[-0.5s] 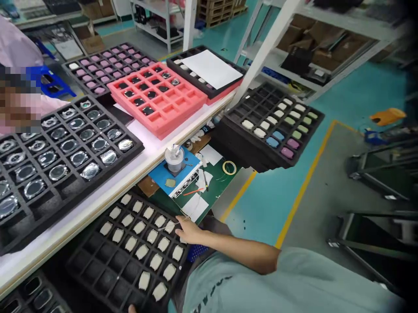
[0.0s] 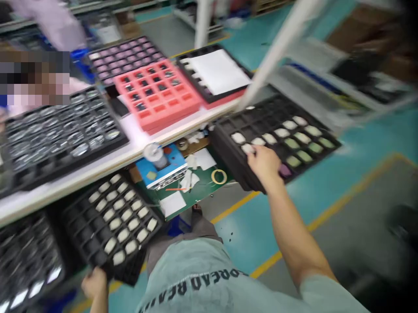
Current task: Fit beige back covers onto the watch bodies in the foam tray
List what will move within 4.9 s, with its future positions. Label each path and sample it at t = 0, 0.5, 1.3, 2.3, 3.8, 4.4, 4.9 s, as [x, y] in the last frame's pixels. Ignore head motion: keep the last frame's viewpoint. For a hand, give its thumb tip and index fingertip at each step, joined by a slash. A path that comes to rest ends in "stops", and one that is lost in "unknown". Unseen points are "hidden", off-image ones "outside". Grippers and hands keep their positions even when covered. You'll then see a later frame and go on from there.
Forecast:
beige back cover: [238, 137] [238, 137] [260, 132] [131, 233] hidden hidden hidden
beige back cover: [248, 149] [263, 156] [282, 137] [211, 180] hidden hidden hidden
beige back cover: [269, 138] [269, 138] [269, 138] [269, 138] [269, 138] [289, 129] [306, 121]
beige back cover: [282, 132] [282, 132] [282, 132] [282, 132] [282, 132] [301, 122] hidden
right hand: [253, 152]/[252, 149] [261, 156]/[260, 158] [289, 140]/[276, 133] [206, 188]/[204, 179] [204, 176]/[202, 174] [312, 117]/[314, 114] [305, 116]/[307, 118]

